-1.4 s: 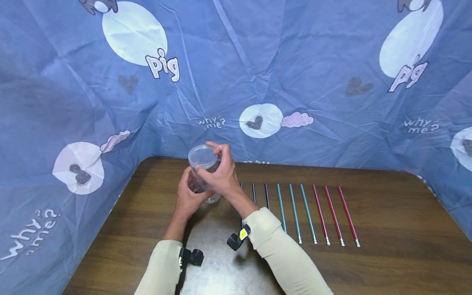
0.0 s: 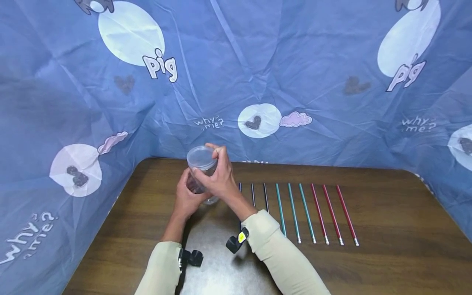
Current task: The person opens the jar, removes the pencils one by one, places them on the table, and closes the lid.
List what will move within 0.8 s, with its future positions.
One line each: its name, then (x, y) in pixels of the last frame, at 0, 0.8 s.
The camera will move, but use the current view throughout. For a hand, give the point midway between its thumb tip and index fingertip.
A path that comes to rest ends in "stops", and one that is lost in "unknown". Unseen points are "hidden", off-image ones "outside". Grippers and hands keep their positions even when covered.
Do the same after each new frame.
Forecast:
right hand: (204, 164) (226, 156)

